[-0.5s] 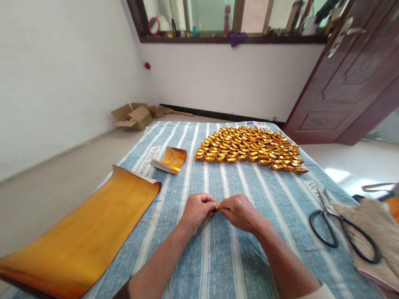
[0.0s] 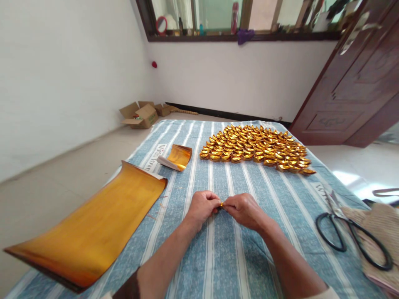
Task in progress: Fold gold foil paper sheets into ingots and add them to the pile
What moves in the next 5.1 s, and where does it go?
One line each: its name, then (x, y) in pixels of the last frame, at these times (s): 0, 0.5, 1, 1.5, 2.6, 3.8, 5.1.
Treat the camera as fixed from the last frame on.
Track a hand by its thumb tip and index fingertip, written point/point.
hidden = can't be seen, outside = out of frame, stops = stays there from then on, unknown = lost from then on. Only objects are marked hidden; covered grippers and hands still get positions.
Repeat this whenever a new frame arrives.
small folded gold foil paper piece: (221, 205) (225, 199) (227, 196) (226, 197) (223, 196) (222, 199) (222, 200)
left hand: (221, 202)/(222, 204) (220, 195)/(224, 198) (220, 196)/(224, 195) (222, 196)/(225, 191) (218, 200)/(223, 197) (220, 197)/(223, 206) (220, 196)/(222, 200)
right hand: (227, 205)/(229, 217) (228, 197)/(226, 202) (231, 188)/(228, 194) (229, 189)/(229, 199) (227, 196)/(226, 202) (225, 200)/(228, 203) (230, 201)/(229, 205)

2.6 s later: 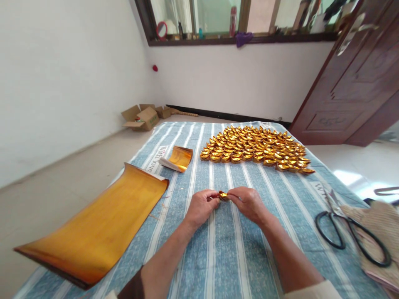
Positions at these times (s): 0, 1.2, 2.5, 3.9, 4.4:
left hand: (219, 200)/(223, 197) (220, 196)/(223, 205) (220, 196)/(222, 200) (219, 192)/(221, 195) (219, 190)/(223, 194)
right hand: (227, 196)/(226, 202) (226, 200)/(228, 203) (230, 200)/(229, 204) (228, 198)/(226, 196) (228, 195)/(226, 192)

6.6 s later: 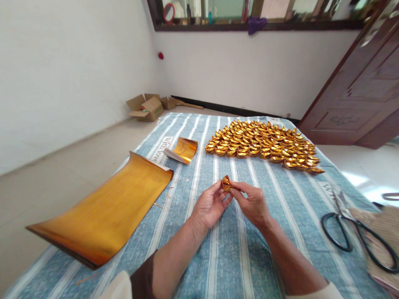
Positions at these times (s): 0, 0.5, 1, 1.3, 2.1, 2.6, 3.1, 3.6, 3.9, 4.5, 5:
small folded gold foil paper piece: (226, 184) (227, 184) (226, 183) (226, 183) (226, 183) (227, 184) (227, 184) (230, 184) (226, 184) (226, 187) (226, 192)
left hand: (221, 182)/(225, 180) (221, 182)/(225, 179) (221, 180)/(227, 179) (221, 179)/(227, 179) (224, 180)/(228, 182) (222, 181)/(226, 180) (224, 181)/(228, 180) (229, 182)/(233, 181) (222, 180)/(227, 178) (219, 187)/(226, 184) (223, 193)/(225, 190)
right hand: (231, 190)/(226, 183) (232, 190)/(226, 184) (232, 189)/(225, 183) (231, 190)/(225, 185) (232, 189)/(226, 183) (232, 188)/(228, 183) (230, 190)/(226, 183) (232, 187)/(228, 187) (230, 191)/(227, 184) (237, 193)/(229, 191) (237, 196)/(227, 194)

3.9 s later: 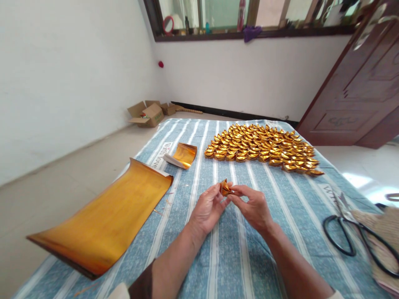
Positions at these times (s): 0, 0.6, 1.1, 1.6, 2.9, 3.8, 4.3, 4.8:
small folded gold foil paper piece: (226, 189) (225, 192) (225, 197) (225, 199) (229, 199) (231, 195) (232, 197) (232, 199)
left hand: (222, 184)/(227, 182) (219, 192)/(225, 188) (222, 197)/(224, 195) (222, 201)/(224, 201) (228, 197)/(229, 205) (229, 195)/(231, 196) (229, 196)/(233, 197) (232, 196)/(236, 200)
right hand: (230, 196)/(227, 188) (237, 198)/(228, 195) (236, 201)/(226, 198) (235, 202)/(226, 200) (226, 206)/(224, 198) (234, 194)/(229, 189) (234, 195)/(230, 192) (236, 194)/(230, 192)

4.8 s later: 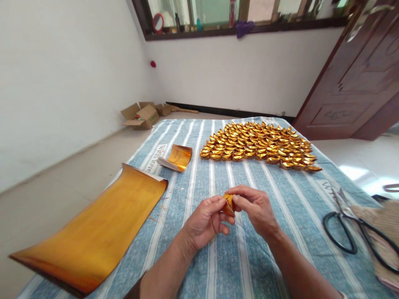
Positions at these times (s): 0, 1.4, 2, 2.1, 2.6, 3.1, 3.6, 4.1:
small folded gold foil paper piece: (229, 203) (229, 204) (227, 203) (226, 203) (225, 204) (222, 206) stops
left hand: (228, 200)/(233, 203) (232, 205)/(233, 210) (231, 206)/(233, 211) (231, 205)/(232, 211) (228, 209)/(231, 217) (221, 210)/(226, 212) (222, 212)/(225, 218) (223, 211)/(225, 218)
right hand: (232, 197)/(226, 196) (229, 200)/(222, 199) (231, 201)/(221, 202) (231, 202)/(220, 203) (227, 204)/(223, 207) (227, 210)/(221, 211) (227, 211)/(232, 221) (227, 210)/(230, 221)

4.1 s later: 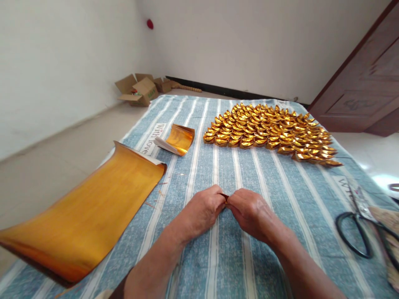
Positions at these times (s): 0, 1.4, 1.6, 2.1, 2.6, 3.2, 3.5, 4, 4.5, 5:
small folded gold foil paper piece: (226, 199) (224, 198) (222, 199) (222, 202) (223, 199) (221, 186) stops
left hand: (226, 202)/(228, 210) (221, 199)/(226, 199) (221, 197)/(226, 201) (219, 196)/(221, 207) (219, 190)/(224, 200) (211, 179)/(212, 169) (214, 177)/(215, 174) (218, 180)/(224, 184) (217, 181)/(224, 183) (214, 182)/(225, 178)
right hand: (231, 201)/(233, 213) (231, 202)/(232, 213) (231, 203)/(230, 215) (229, 205)/(227, 218) (229, 203)/(229, 215) (231, 195)/(224, 197) (233, 197)/(223, 197) (232, 201)/(221, 196) (234, 202)/(221, 199) (233, 198)/(224, 192)

